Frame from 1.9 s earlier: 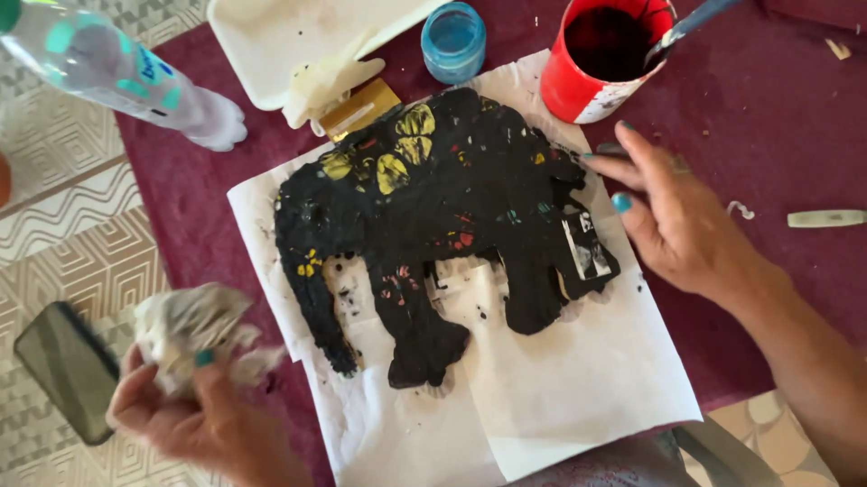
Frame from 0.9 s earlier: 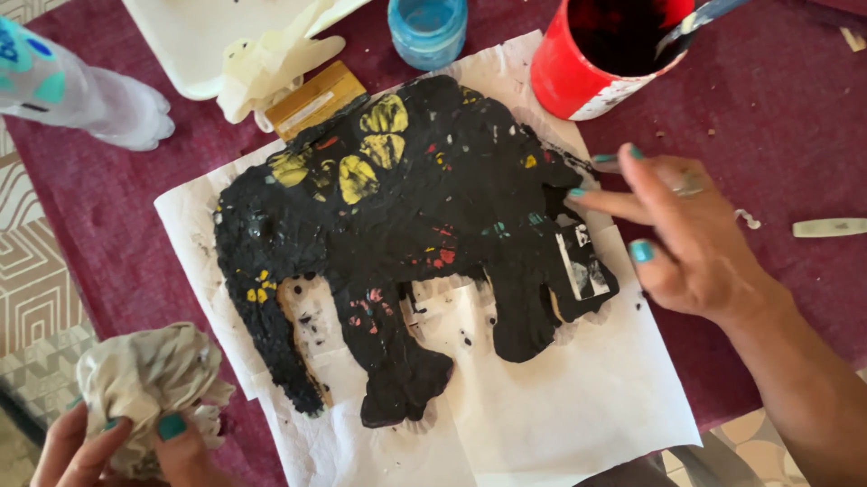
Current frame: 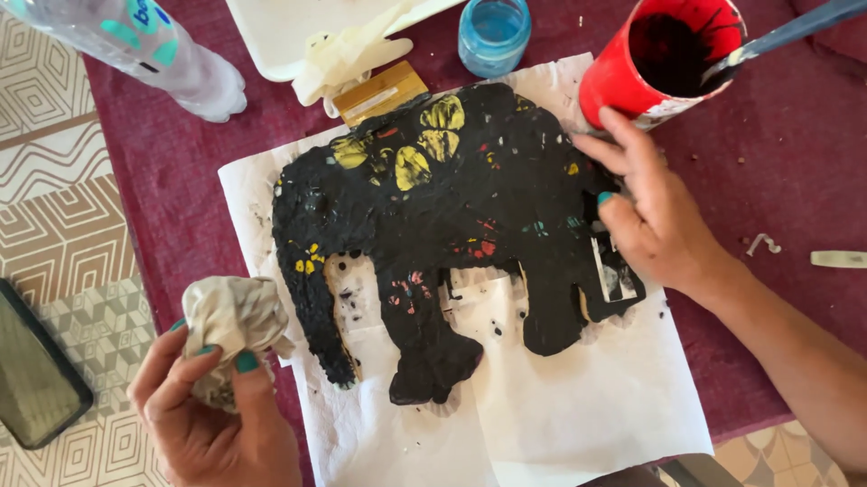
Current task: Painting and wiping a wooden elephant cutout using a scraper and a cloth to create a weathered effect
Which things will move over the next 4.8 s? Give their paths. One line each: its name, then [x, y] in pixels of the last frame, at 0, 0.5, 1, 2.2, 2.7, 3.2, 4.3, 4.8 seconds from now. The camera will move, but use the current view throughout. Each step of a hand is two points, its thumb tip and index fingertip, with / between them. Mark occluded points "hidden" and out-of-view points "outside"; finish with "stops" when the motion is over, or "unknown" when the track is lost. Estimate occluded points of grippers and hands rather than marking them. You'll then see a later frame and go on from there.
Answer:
crumpled stained white cloth: [234, 325] [231, 327] [226, 329] [225, 330] [230, 337] [217, 331] stops
left hand: [242, 353]/[215, 362] [238, 359]/[211, 368] [233, 358]/[205, 371] [228, 361]/[203, 371] stops
right hand: [612, 199]/[606, 117] [622, 219]/[606, 150] [636, 229]/[615, 152] [577, 299]/[532, 220] [573, 274]/[532, 205] [564, 278]/[519, 218] [572, 254]/[533, 185] [586, 284]/[548, 226]

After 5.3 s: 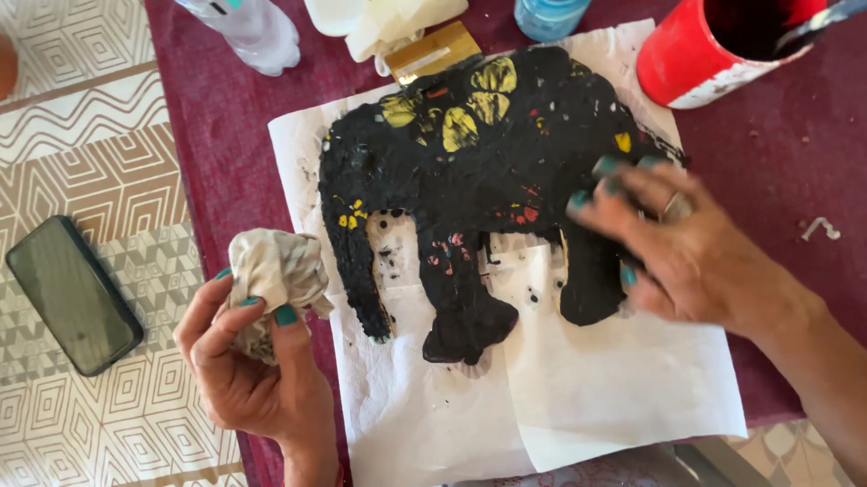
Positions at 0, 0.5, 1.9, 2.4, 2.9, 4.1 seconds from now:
crumpled stained white cloth: [279, 276] [408, 273] [557, 357] [565, 361] [524, 335] [748, 302]
left hand: [278, 307]/[257, 314] [403, 330]/[363, 295] [517, 323]/[523, 317] [549, 304]/[543, 282] [462, 330]/[487, 301] [378, 59]/[359, 68]
right hand: [631, 267]/[595, 194] [627, 301]/[596, 215] [563, 418]/[580, 403] [570, 428]/[583, 448] [501, 423]/[497, 372] [710, 293]/[686, 278]

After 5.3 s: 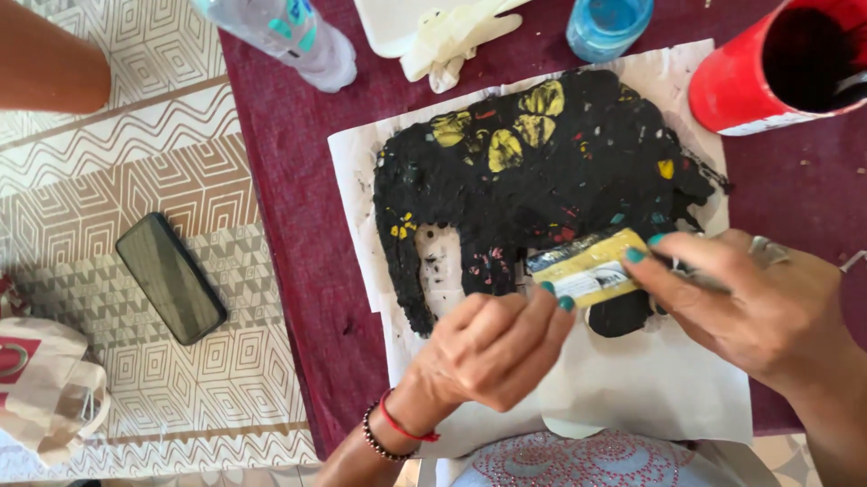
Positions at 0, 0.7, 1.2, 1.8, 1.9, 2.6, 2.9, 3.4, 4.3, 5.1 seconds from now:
crumpled stained white cloth: hidden [753, 246] [833, 292] outside outside [756, 351] [754, 368] [750, 404] [744, 397] [735, 325]
gold plastic card scraper: [592, 269] [634, 192] [755, 229] [862, 265] [854, 268] [709, 293] [687, 313] [695, 352] [680, 349] [671, 269]
small paint-stained stencil strip: [686, 264] [686, 264] [686, 264] [686, 266] [683, 273] [566, 222] [499, 153] [470, 94] hidden hidden
left hand: [565, 323]/[561, 306] [496, 354]/[514, 331] [530, 335]/[544, 320] [666, 234]/[710, 226] [664, 226]/[699, 233] [539, 220]/[539, 200] [462, 162]/[448, 146] [424, 115]/[426, 95] outside/[428, 7] [461, 333]/[469, 316]
right hand: [651, 275]/[638, 258] [703, 218]/[694, 214] [776, 255]/[792, 232] [859, 285]/outside [853, 288]/outside [735, 299]/[725, 300] [711, 332]/[689, 337] [727, 360]/[717, 352] [711, 341]/[704, 341] [714, 270]/[698, 270]

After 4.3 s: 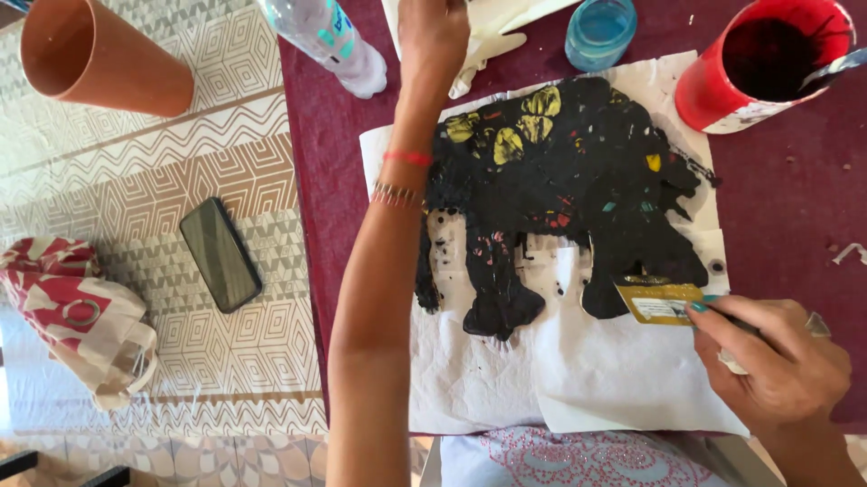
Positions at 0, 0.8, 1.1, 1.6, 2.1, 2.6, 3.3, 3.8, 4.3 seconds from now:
crumpled stained white cloth: [732, 361] [719, 289] [660, 198] hidden hidden hidden hidden hidden hidden
gold plastic card scraper: [661, 303] [655, 233] [595, 160] [608, 214] [558, 181] [556, 171] [574, 186] [557, 221] [552, 159]
left hand: [446, 11]/[453, 22] [465, 287]/[471, 270] [489, 321]/[492, 309] [487, 329]/[490, 316] [489, 322]/[495, 310] [485, 327]/[495, 323] [458, 325]/[465, 325] [447, 321]/[456, 324] [443, 314]/[454, 318]
right hand: [702, 310]/[693, 309] [699, 239]/[685, 239] [637, 152]/[622, 160] [640, 206]/[628, 216] [599, 167]/[577, 180] [592, 160]/[581, 161] [603, 184]/[591, 178] [588, 221]/[581, 225] [571, 153]/[578, 152]

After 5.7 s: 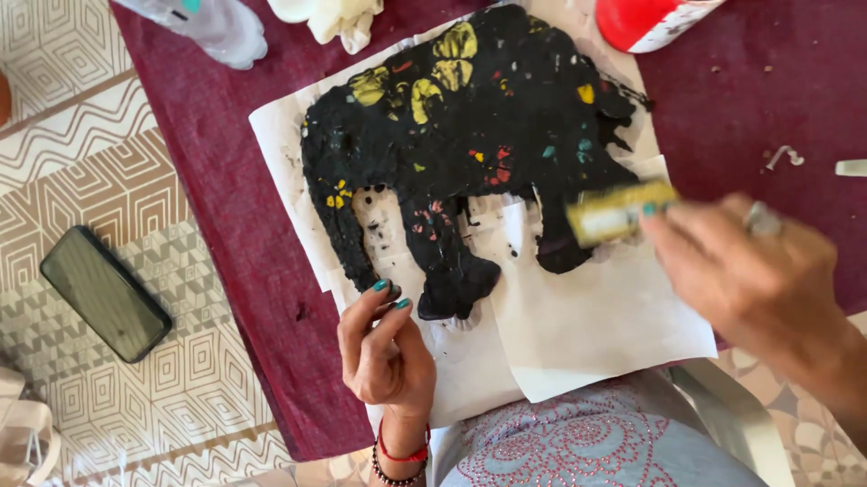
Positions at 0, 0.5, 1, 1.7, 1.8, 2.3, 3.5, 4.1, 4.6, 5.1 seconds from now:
crumpled stained white cloth: hidden hidden [683, 269] [723, 170] [715, 184] [725, 162] [732, 257] [756, 254] [756, 237] [757, 217]
gold plastic card scraper: [620, 212] [611, 257] [596, 262] [625, 179] [627, 196] [630, 168] [648, 234] [666, 214] [654, 224] [669, 219]
right hand: [660, 220]/[646, 221] [648, 269]/[637, 270] [640, 255]/[619, 240] [659, 173]/[650, 160] [658, 183]/[646, 170] [672, 170]/[666, 153] [686, 244]/[688, 229] [698, 226]/[710, 214] [676, 238]/[667, 251] [697, 264]/[685, 246]

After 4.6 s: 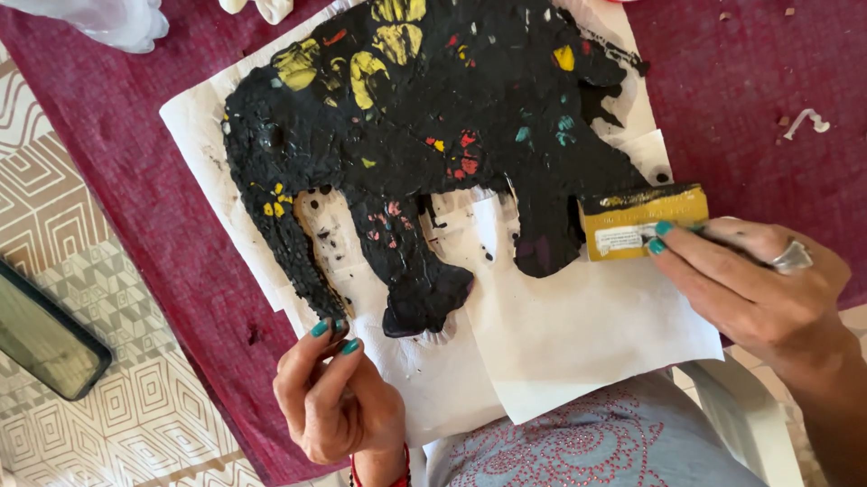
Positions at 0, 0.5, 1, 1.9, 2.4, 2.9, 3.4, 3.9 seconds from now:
crumpled stained white cloth: [767, 238] [769, 218] [772, 194] [724, 166] [725, 163] [704, 172] [712, 168] [798, 222]
gold plastic card scraper: [645, 223] [663, 218] [665, 215] [631, 195] [637, 197] [621, 198] [628, 197] [701, 156]
right hand: [671, 240]/[661, 255] [695, 273]/[681, 251] [711, 251]/[685, 245] [694, 236]/[658, 218] [683, 229]/[659, 211] [671, 216]/[651, 220] [662, 210]/[657, 217] [749, 188]/[728, 169]

